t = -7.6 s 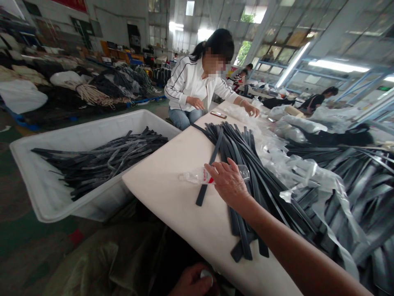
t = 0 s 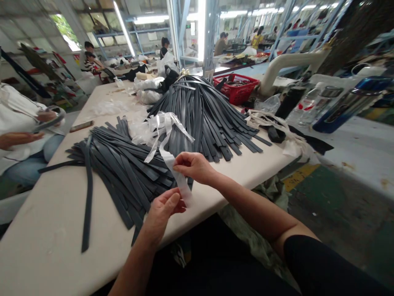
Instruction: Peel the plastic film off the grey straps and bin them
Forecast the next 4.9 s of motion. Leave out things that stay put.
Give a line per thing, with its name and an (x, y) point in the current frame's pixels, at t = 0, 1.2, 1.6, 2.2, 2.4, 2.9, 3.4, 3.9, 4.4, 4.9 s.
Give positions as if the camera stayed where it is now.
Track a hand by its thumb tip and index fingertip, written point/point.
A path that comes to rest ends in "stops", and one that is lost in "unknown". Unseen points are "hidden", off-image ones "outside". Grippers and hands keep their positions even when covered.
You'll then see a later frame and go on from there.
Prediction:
clear plastic film sleeve: (175, 171) hidden hidden (199, 171) (192, 168) (165, 184) (154, 194) (157, 193) (160, 192) (165, 187)
grey strap: hidden hidden (244, 148) (227, 208) (222, 223) (189, 234) (193, 233) (193, 228) (198, 229) (194, 221)
grey strap: hidden hidden (246, 150) (232, 211) (229, 227) (181, 215) (217, 215) (217, 217) (220, 222) (207, 209)
right hand: (174, 168)/(175, 168) (246, 144)/(250, 139) (247, 161)/(247, 166) unknown

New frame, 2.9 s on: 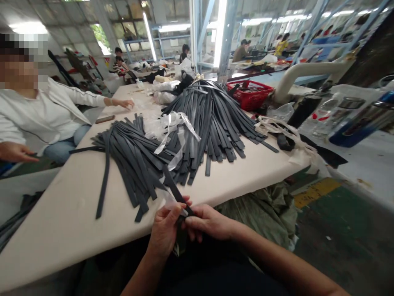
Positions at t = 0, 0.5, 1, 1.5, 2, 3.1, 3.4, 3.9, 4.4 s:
clear plastic film sleeve: (169, 171) (158, 181) (162, 180) (165, 178) (169, 174) (47, 213) hidden outside (93, 280)
grey strap: (184, 215) (188, 217) (189, 214) (193, 215) (190, 207) (149, 236) outside (84, 292) (98, 276)
grey strap: (180, 200) (212, 205) (212, 209) (215, 215) (204, 200) (178, 209) (111, 281) (111, 272) (110, 261)
left hand: (179, 205)/(181, 206) (145, 196)/(148, 194) (146, 197)/(150, 194) (152, 194)/(156, 196) (186, 199)/(191, 202) (150, 243)/(145, 233) outside (104, 278)/(115, 269) (105, 271)/(114, 266)
right hand: (186, 224)/(186, 232) (207, 226)/(205, 233) (211, 222)/(208, 228) (216, 227)/(212, 230) (205, 218)/(201, 223) (178, 229)/(180, 237) (133, 283)/(141, 285) (130, 272)/(141, 273) (125, 267)/(136, 267)

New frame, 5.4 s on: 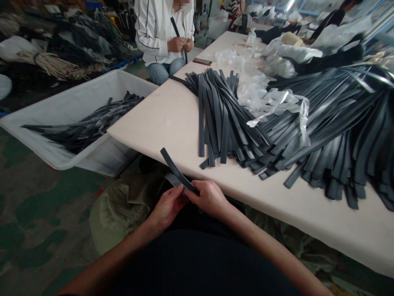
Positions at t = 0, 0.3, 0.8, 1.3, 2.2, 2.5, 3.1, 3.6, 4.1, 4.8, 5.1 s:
clear plastic film sleeve: (172, 179) (176, 191) (169, 192) (165, 231) (181, 228) (192, 214) (146, 213) (98, 100) hidden hidden hidden
grey strap: (175, 181) (181, 195) (172, 194) (172, 234) (181, 228) (192, 214) (154, 212) (102, 99) hidden hidden hidden
grey strap: (183, 180) (200, 170) (201, 187) (232, 151) (226, 131) (225, 143) (231, 145) (221, 143) (264, 186) (342, 228) (317, 215)
clear plastic film sleeve: hidden hidden hidden hidden hidden hidden hidden hidden (268, 105) (279, 116) (283, 117)
left hand: (182, 184)/(183, 186) (173, 183)/(178, 183) (150, 178)/(161, 176) (146, 178)/(152, 176) (192, 189)/(199, 180) (202, 192)/(204, 197) (107, 178)/(112, 177) (44, 104)/(33, 104) (182, 146)/(182, 138) (255, 126)/(247, 126) (251, 128)/(250, 125)
right hand: (187, 191)/(193, 198) (191, 186)/(184, 184) (193, 203)/(190, 203) (217, 169)/(206, 177) (207, 159)/(194, 159) (204, 168)/(196, 168) (219, 168)/(215, 168) (195, 77)/(185, 92) (273, 199)/(249, 193) (338, 233)/(300, 222) (316, 218)/(284, 210)

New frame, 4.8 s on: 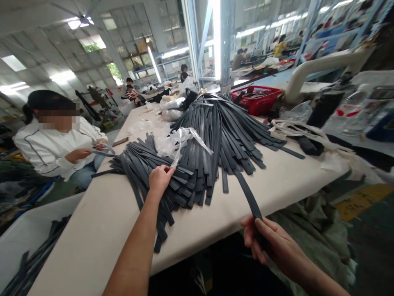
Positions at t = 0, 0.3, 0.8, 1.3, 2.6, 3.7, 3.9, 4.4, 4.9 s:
grey strap: (254, 207) (244, 207) (231, 199) (194, 200) (217, 236) (212, 226) (215, 231) (212, 238) (209, 246)
clear plastic film sleeve: (177, 155) (180, 153) (179, 158) (180, 197) (174, 192) (163, 191) (161, 191) (161, 187) (164, 195)
left hand: (173, 169)/(170, 171) (174, 171)/(172, 169) (182, 177)/(178, 181) (199, 226)/(200, 227) (187, 207)/(187, 209) (199, 219)/(199, 219) (198, 221)/(200, 219) (200, 230)/(204, 226) (213, 249)/(216, 243)
right hand: (253, 217)/(241, 226) (242, 214)/(231, 223) (225, 202)/(217, 210) (188, 212)/(192, 215) (227, 226)/(234, 237) (224, 235)/(233, 247) (225, 243)/(229, 251) (228, 256)/(235, 271) (231, 275)/(242, 294)

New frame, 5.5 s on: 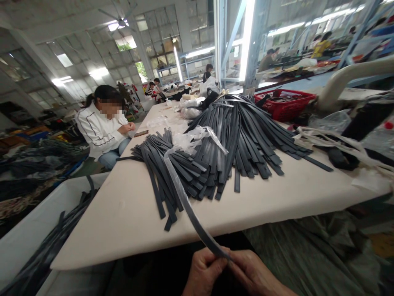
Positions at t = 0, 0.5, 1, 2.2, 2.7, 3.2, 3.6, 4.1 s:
grey strap: (200, 230) (196, 229) (194, 220) (197, 295) (206, 227) (179, 249) (174, 259) (165, 268)
clear plastic film sleeve: (179, 185) (176, 191) (184, 209) (195, 295) (206, 227) (179, 249) (174, 259) (165, 268)
left hand: (228, 257)/(231, 256) (226, 259)/(229, 256) (226, 251)/(230, 252) (162, 205)/(172, 203) (186, 246)/(201, 247) (167, 239)/(178, 233) (159, 228)/(167, 216) (164, 235)/(175, 233)
right hand: (226, 263)/(229, 279) (224, 265)/(222, 275) (229, 253)/(222, 254) (202, 225)/(194, 224) unknown

